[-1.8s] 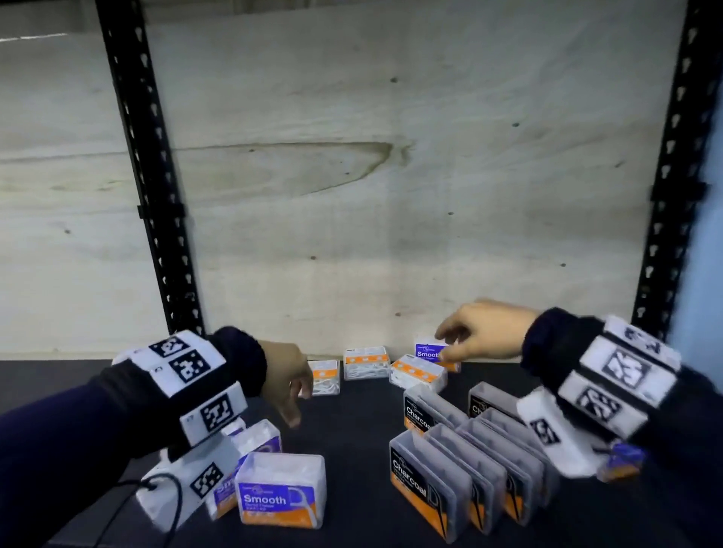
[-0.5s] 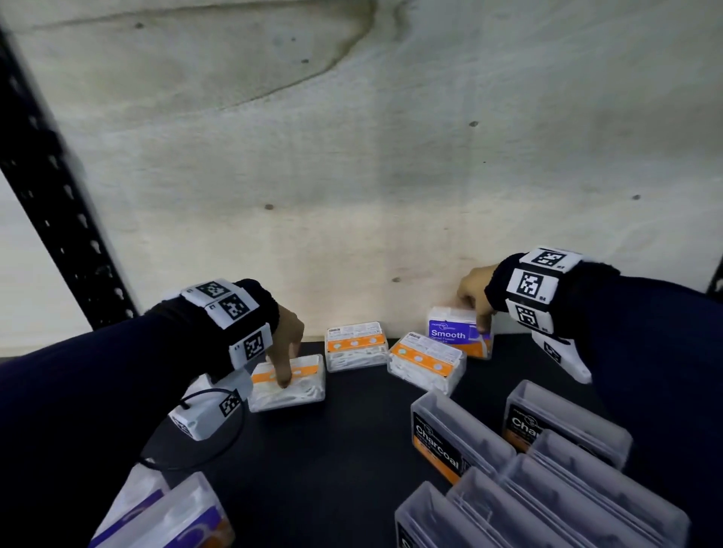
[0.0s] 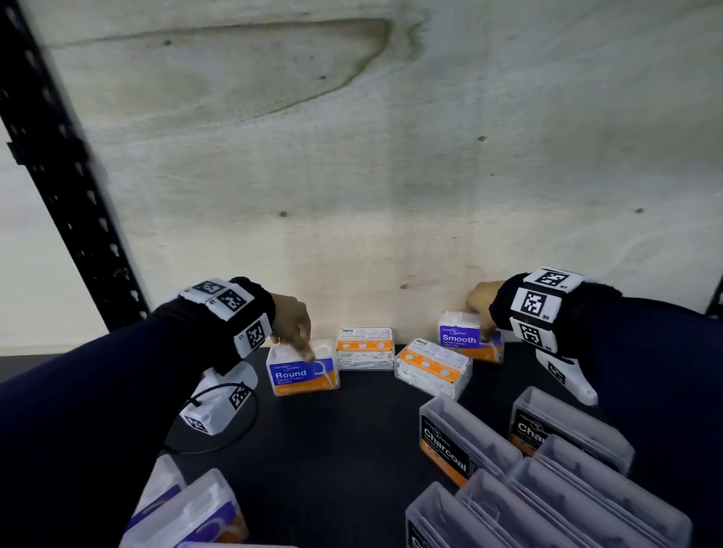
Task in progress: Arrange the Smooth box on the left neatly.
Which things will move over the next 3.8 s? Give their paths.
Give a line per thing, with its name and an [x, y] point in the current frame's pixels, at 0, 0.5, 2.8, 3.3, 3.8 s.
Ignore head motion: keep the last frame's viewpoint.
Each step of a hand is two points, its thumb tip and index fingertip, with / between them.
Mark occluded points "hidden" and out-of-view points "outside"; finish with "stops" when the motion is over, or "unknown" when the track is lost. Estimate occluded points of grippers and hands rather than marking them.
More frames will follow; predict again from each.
blue Round floss pick box: [303, 369] [279, 356] hidden outside outside
purple Smooth floss pick box: [470, 338] [423, 319] hidden hidden [270, 470]
left hand: [313, 355]/[301, 343] [282, 348]/[274, 327] unknown
right hand: [478, 339]/[475, 313] [426, 320]/[446, 298] outside outside outside

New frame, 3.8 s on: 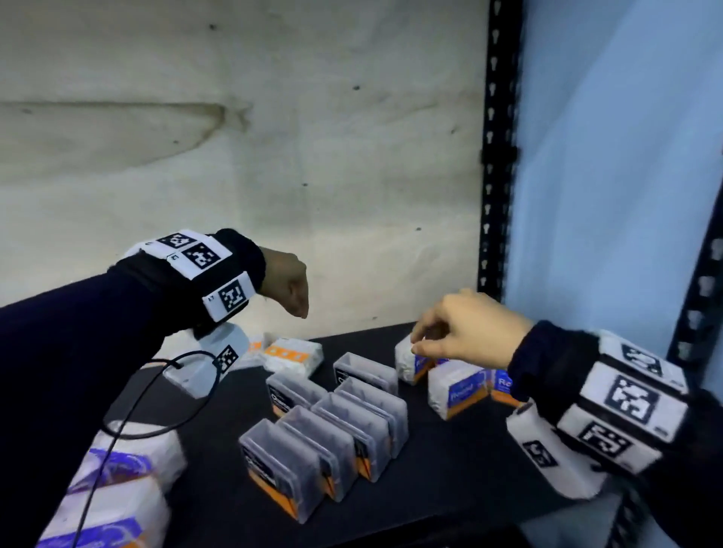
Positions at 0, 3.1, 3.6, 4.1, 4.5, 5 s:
purple Smooth floss pick box: [253, 349] hidden [229, 344] [191, 341] [75, 356] outside
purple Smooth floss pick box: [293, 356] [299, 338] [300, 339] [284, 322] [203, 323] [125, 378]
right hand: [409, 350]/[406, 347] [314, 337]/[320, 328] [312, 337]/[316, 327] [300, 320]/[301, 305] [224, 316]/[230, 298] [163, 365]/[166, 344]

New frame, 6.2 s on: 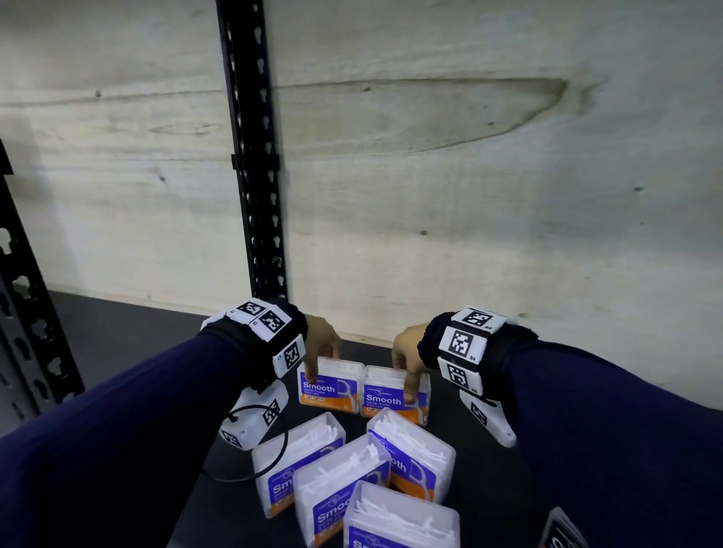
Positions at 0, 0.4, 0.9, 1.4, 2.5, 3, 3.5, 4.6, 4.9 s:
purple Smooth floss pick box: [412, 454] [412, 454] [407, 442] [392, 413] [391, 414] [379, 410] [379, 410] [378, 396] [378, 393]
purple Smooth floss pick box: [294, 461] [299, 457] [299, 432] [320, 405] [322, 402] [331, 392] [331, 392] [333, 389] [335, 386]
purple Smooth floss pick box: [339, 486] [339, 486] [339, 486] [339, 486] [339, 486] [337, 487] [305, 457] [311, 429] [313, 426]
purple Smooth floss pick box: [401, 523] [401, 523] [401, 523] [401, 523] [401, 523] [400, 543] [403, 469] [376, 438] [375, 435]
left hand: [316, 377]/[336, 354] [329, 408]/[322, 393] [294, 426]/[307, 400] [303, 404]/[327, 385] [310, 401]/[339, 350] [351, 474]/[349, 441] [303, 450]/[322, 414] [307, 437]/[341, 357] [309, 439]/[342, 349]
right hand: [402, 399]/[404, 373] [397, 437]/[409, 406] [406, 443]/[423, 427] [397, 394]/[399, 375] [398, 422]/[407, 392] [385, 531]/[429, 510] [407, 452]/[401, 427] [390, 403]/[388, 366] [384, 428]/[387, 361]

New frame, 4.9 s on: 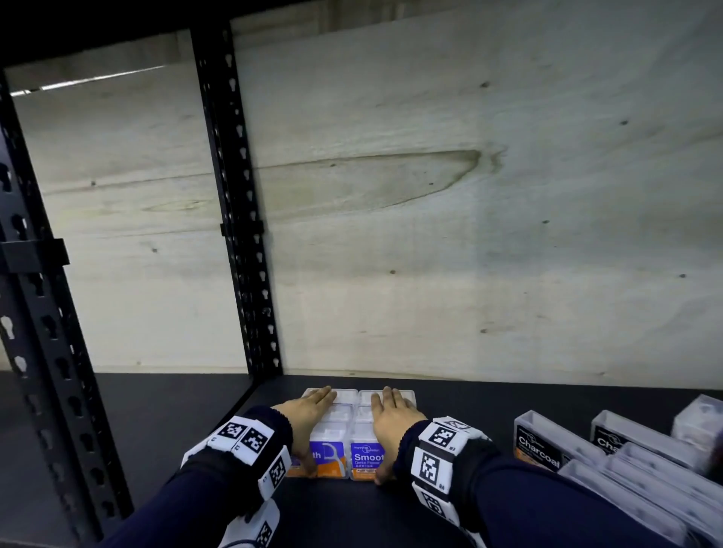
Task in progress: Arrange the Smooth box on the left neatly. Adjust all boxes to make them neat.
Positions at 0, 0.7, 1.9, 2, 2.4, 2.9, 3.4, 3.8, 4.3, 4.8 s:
black Charcoal floss pick box: [554, 443] [554, 443] [554, 443] [554, 443] [554, 443] [561, 443] [495, 411] [506, 409] [523, 406] [545, 401]
black Charcoal floss pick box: [644, 440] [644, 440] [644, 440] [644, 440] [644, 440] [647, 440] [578, 418] [567, 416] [561, 411] [556, 406]
black Charcoal floss pick box: [672, 472] [672, 472] [672, 472] [672, 472] [672, 472] [672, 472] [672, 472] [672, 472] [694, 494] outside
black Charcoal floss pick box: [655, 490] [655, 490] [655, 490] [655, 490] [655, 490] [655, 490] [655, 490] [655, 490] [664, 512] [667, 519]
left hand: [317, 465]/[336, 381] [317, 466]/[337, 384] [372, 400]/[382, 380] [398, 394]/[407, 377] [486, 405]/[500, 389] [539, 440]/[554, 426] [485, 410]/[481, 387] [497, 409]/[494, 382] [610, 468]/[621, 456] [634, 489]/[654, 479]
right hand: [382, 445]/[377, 386] [379, 473]/[373, 388] [502, 373]/[499, 364] [538, 377]/[532, 368] [619, 423]/[632, 409] [633, 446]/[643, 435] [573, 408]/[551, 395] [562, 407]/[538, 384] [689, 504]/[678, 488] outside

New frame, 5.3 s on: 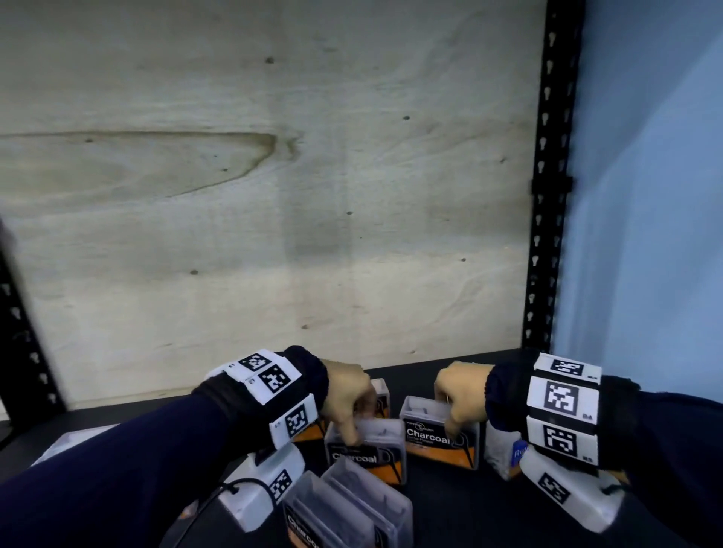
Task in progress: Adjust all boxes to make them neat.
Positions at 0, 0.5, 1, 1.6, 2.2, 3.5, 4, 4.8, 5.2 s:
black Charcoal floss pick box: [439, 434] [368, 426] [361, 426] [361, 428] [351, 414] stops
black Charcoal floss pick box: [366, 451] [287, 448] [288, 443] [290, 440] [293, 434] stops
black Charcoal floss pick box: [372, 502] [372, 502] [372, 502] [372, 502] [376, 508] [361, 450] stops
black Charcoal floss pick box: [328, 515] [328, 515] [328, 515] [328, 515] [328, 515] [292, 463] [296, 462] [298, 462] [285, 465]
left hand: [359, 435]/[365, 416] [280, 439]/[287, 416] [281, 436]/[288, 411] [291, 447]/[300, 388] [294, 425]/[321, 396] [271, 469]/[273, 436] [277, 463]/[287, 427] [287, 465]/[297, 419] [352, 519]/[355, 475]
right hand: [444, 433]/[447, 411] [378, 426]/[371, 396] [370, 425]/[360, 392] [364, 432]/[352, 391] [341, 469]/[351, 425] [374, 429]/[351, 411] [371, 442]/[347, 410] [372, 454]/[350, 402] [441, 517]/[433, 444]

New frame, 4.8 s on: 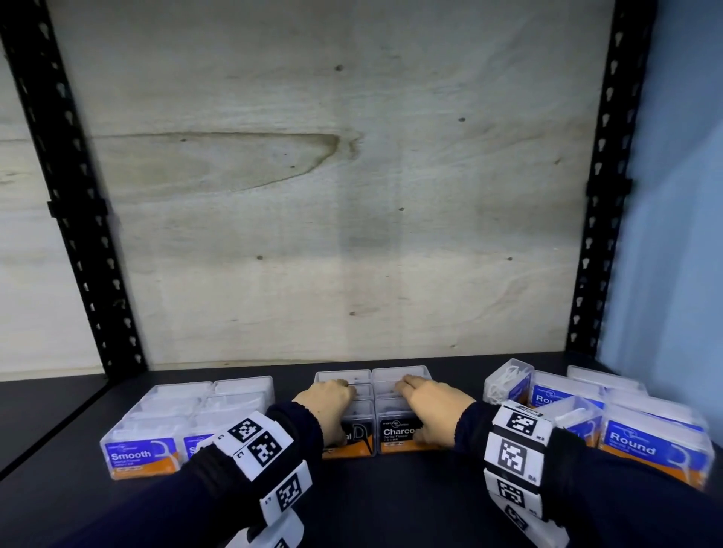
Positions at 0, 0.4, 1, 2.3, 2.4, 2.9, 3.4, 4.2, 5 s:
blue Round floss pick box: [606, 380] [606, 380] [606, 380] [606, 380] [606, 380] [606, 380] [607, 380] [567, 370] [589, 369]
blue Round floss pick box: [571, 419] [571, 419] [571, 419] [571, 419] [571, 419] [571, 419] [571, 419] [571, 419] [571, 436]
blue Round floss pick box: [657, 408] [657, 408] [657, 408] [657, 408] [657, 408] [657, 408] [657, 408] [657, 408] [640, 406]
left hand: [340, 431]/[347, 393] [401, 478]/[402, 444] [639, 541]/[583, 490] outside/[605, 506] [633, 541]/[620, 489] [529, 369]/[517, 357] [511, 376]/[510, 362] [505, 370]/[505, 360] [586, 440]/[565, 400]
right hand: [416, 430]/[395, 382] [483, 484]/[477, 423] outside/[640, 497] [649, 520]/[642, 504] [641, 491]/[627, 474] [624, 362]/[611, 351] [617, 380]/[609, 374] [573, 368]/[552, 354] [671, 456]/[636, 403]

